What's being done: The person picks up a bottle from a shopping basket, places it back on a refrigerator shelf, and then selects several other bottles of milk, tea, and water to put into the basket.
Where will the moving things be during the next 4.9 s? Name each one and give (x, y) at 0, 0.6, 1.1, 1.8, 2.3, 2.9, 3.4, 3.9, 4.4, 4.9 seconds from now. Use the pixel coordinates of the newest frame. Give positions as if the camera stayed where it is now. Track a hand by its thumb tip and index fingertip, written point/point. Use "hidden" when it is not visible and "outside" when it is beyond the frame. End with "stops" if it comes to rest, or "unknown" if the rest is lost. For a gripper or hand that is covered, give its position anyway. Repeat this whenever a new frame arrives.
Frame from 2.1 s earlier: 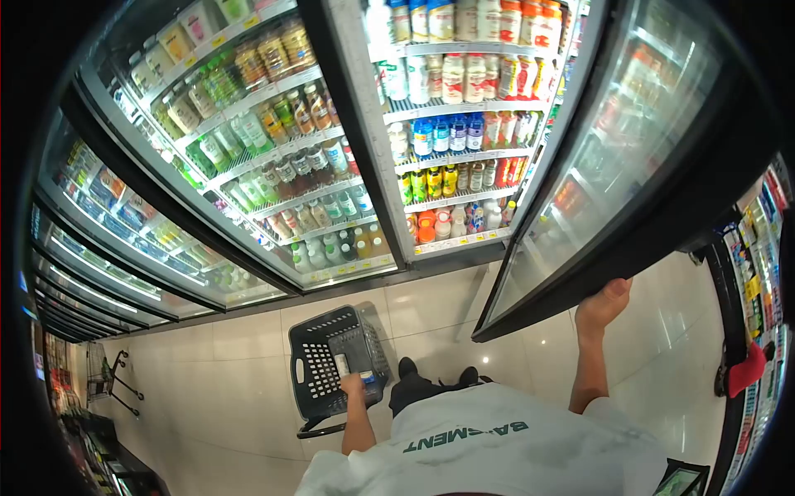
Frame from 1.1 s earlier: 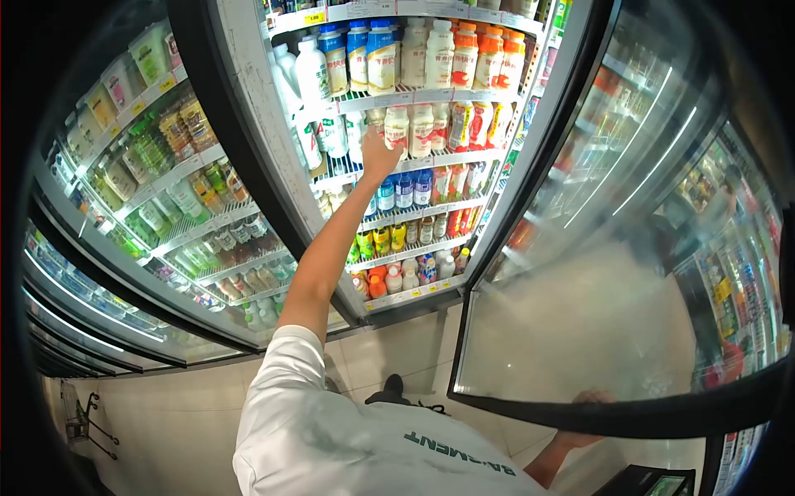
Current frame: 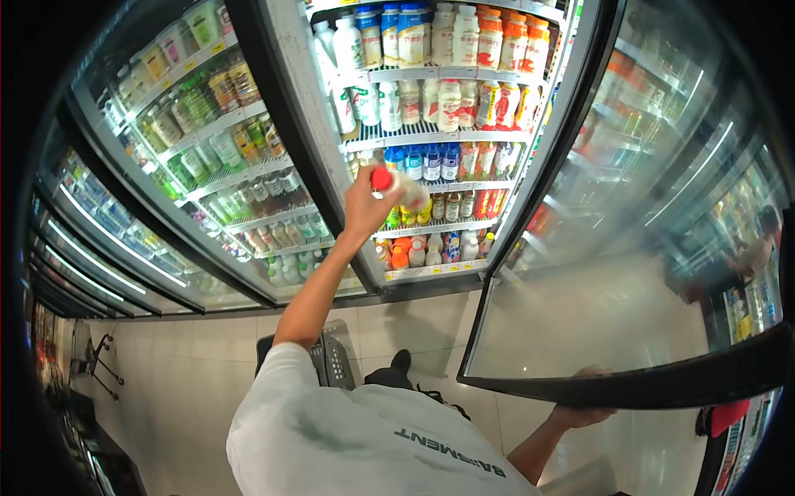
black wheeled shopping basket: (325, 360) (325, 360) (325, 360) (325, 360) (226, 390) (229, 405) (229, 406) (212, 405) (169, 405) (158, 409)
black-framed glass fridge door: (627, 242) (536, 287) (489, 281) (380, 276) (341, 173) (359, 139) (316, 179) stops
red-capped milk bottle: (400, 188) (313, 403) (338, 402) (330, 383) (330, 383) (330, 383) (330, 383) (330, 383) (330, 383) hidden
left hand: (401, 192)/(382, 171) (300, 395)/(286, 394) (318, 394)/(307, 399) (292, 399)/(289, 399) (275, 437)/(268, 431) (281, 449)/(268, 444) (277, 450)/(268, 444) (254, 447)/(250, 445) (219, 420)/(220, 433) (186, 394)/(196, 409)
right hand: (612, 411)/(605, 375) (604, 392)/(599, 359) (547, 336)/(551, 310) (397, 224)/(415, 219) (315, 147)/(333, 150) (314, 155)/(330, 149) (297, 430)/(305, 428) (283, 425)/(287, 425) (216, 399)/(225, 404) (174, 295)/(182, 305)

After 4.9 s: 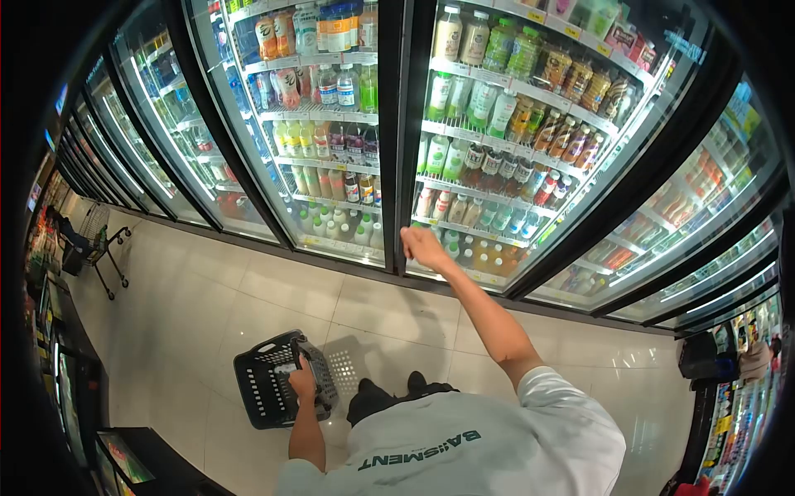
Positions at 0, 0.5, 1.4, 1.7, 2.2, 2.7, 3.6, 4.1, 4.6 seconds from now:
black-framed glass fridge door: (515, 143) (515, 143) (521, 162) (589, 210) (670, 289) (669, 314) (604, 296) (548, 292) (574, 260)
brown milk tea bottle: (554, 69) (554, 69) (554, 69) (554, 69) (554, 69) (561, 66) (283, 337) (283, 373) (290, 371)
left hand: (304, 355)/(307, 376) (302, 360)/(298, 367) (320, 320)/(314, 316) (400, 269)/(396, 256) (563, 84)/(546, 57) (569, 74)/(553, 53) (275, 326)/(253, 329) (276, 366)/(264, 377) (298, 366)/(301, 370)
right hand: (402, 230)/(406, 248) (406, 86)/(425, 92) (420, 162)/(438, 167) (533, 322)/(548, 304) (598, 420)/(606, 393) (577, 457)/(578, 457) (604, 390)/(602, 358) (497, 277)/(544, 265) (426, 208)/(450, 235)

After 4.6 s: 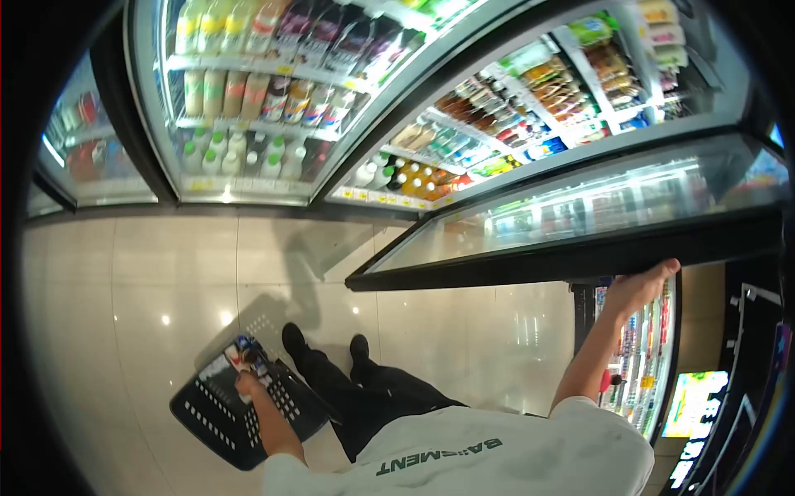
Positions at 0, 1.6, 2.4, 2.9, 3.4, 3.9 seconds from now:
black-framed glass fridge door: (584, 223) (629, 255) (632, 268) (647, 275) (584, 264) (509, 200)
white and green drink bottle: hidden (550, 61) (583, 93) (347, 303) (224, 393) (241, 365)
left hand: (245, 370)/(250, 373) (552, 79)/(543, 59) (588, 104)/(596, 86) (391, 299)/(360, 295) (223, 426)/(226, 420) (247, 385)/(244, 388)
right hand: (678, 262)/(644, 259) (593, 366)/(607, 352) (616, 359)/(617, 342) (645, 347)/(634, 328) (667, 301)/(642, 282) (650, 179)/(640, 177)

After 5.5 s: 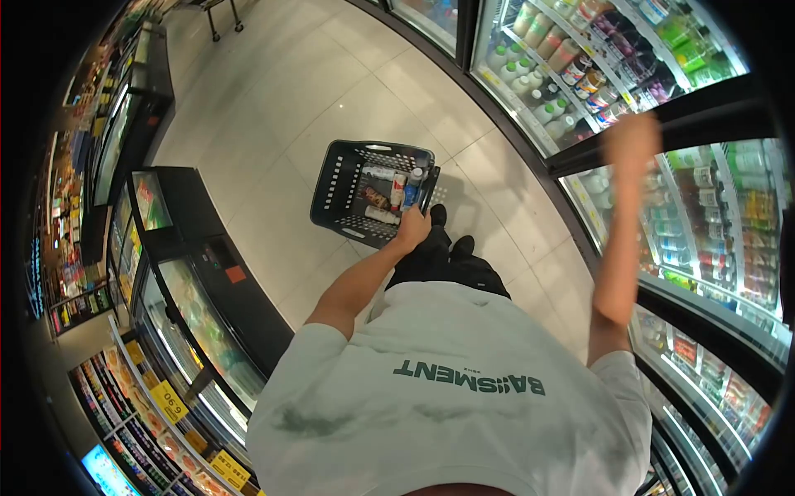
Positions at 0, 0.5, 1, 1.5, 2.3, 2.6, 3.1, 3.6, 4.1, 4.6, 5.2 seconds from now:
black wheeled shopping basket: (371, 193) (363, 164) (341, 140) (321, 98) (293, 63) (284, 64) (270, 53) (277, 42) stops
black-framed glass fridge door: (683, 229) (739, 218) (739, 218) (739, 218) (739, 218) (739, 218) (739, 218) (739, 218) (739, 218) hidden hidden
black-framed glass fridge door: (590, 68) (590, 68) (590, 68) (590, 68) (590, 68) (633, 8) (640, 10) (609, 3) (602, 15) (736, 226) (740, 228)
left hand: (427, 210)/(418, 211) (359, 227)/(359, 220) (312, 198)/(314, 194) (341, 137)/(338, 133) (280, 91)/(278, 88) (284, 88)/(281, 87) (289, 37)/(289, 32) outside unknown
right hand: (615, 121)/(622, 126) (398, 229)/(391, 212) (335, 201)/(333, 195) (363, 123)/(364, 119) outside unknown

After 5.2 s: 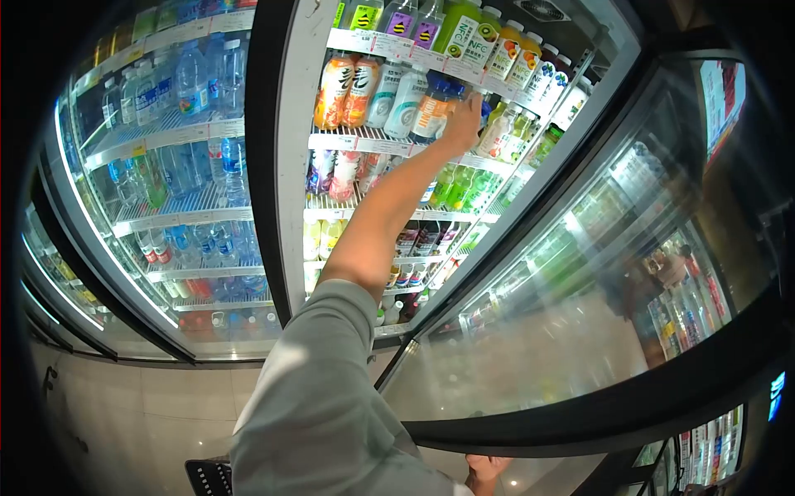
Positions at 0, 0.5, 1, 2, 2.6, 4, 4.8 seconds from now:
black-framed glass fridge door: (584, 273) (522, 284) (468, 323) (484, 311) (557, 245) (578, 298) (485, 327)
blue-capped bottle with orange and white label: (457, 115) (347, 274) outside (233, 484) hidden hidden hidden
white-capped bottle with teal label: (405, 102) (405, 102) (405, 102) (405, 102) (405, 102) (424, 100) (199, 462)
left hand: (473, 126)/(477, 97) (354, 292)/(339, 252) outside outside (260, 398)/(249, 386) (436, 97)/(424, 72) (194, 460)/(171, 454)
right hand: (468, 453)/(484, 426) (459, 439)/(462, 420) (472, 389)/(472, 381) (421, 384)/(428, 391) (495, 453)/(494, 441) (507, 450)/(518, 433) (491, 437)/(488, 435)

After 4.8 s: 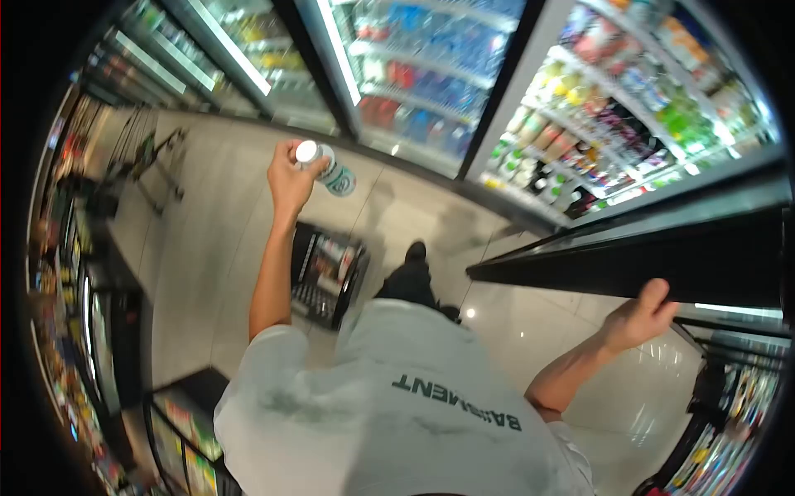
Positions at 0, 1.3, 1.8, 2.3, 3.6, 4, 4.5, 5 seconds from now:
black-framed glass fridge door: (646, 254) (688, 163) (745, 263) (733, 269) (709, 272) (595, 232) (536, 187) (556, 96)
white-capped bottle with teal label: (327, 170) (325, 276) stops
pink drink bottle with black cap: (597, 39) (597, 39) (597, 39) (603, 38) (452, 163) (277, 233) (335, 268) (325, 264)
left hand: (325, 159)/(304, 145) (325, 240)/(328, 242) (418, 140)/(415, 128) (617, 59)/(602, 36) (460, 154)/(447, 133) (272, 223)/(260, 227) (332, 272)/(331, 276) (327, 273)/(330, 278)
right hand: (663, 279)/(654, 285) (639, 182)/(645, 179) (664, 294)/(664, 281) (626, 361)/(645, 358) (647, 342)/(649, 325) (673, 289)/(680, 264) (639, 140)/(660, 150) (592, 57)/(603, 92)

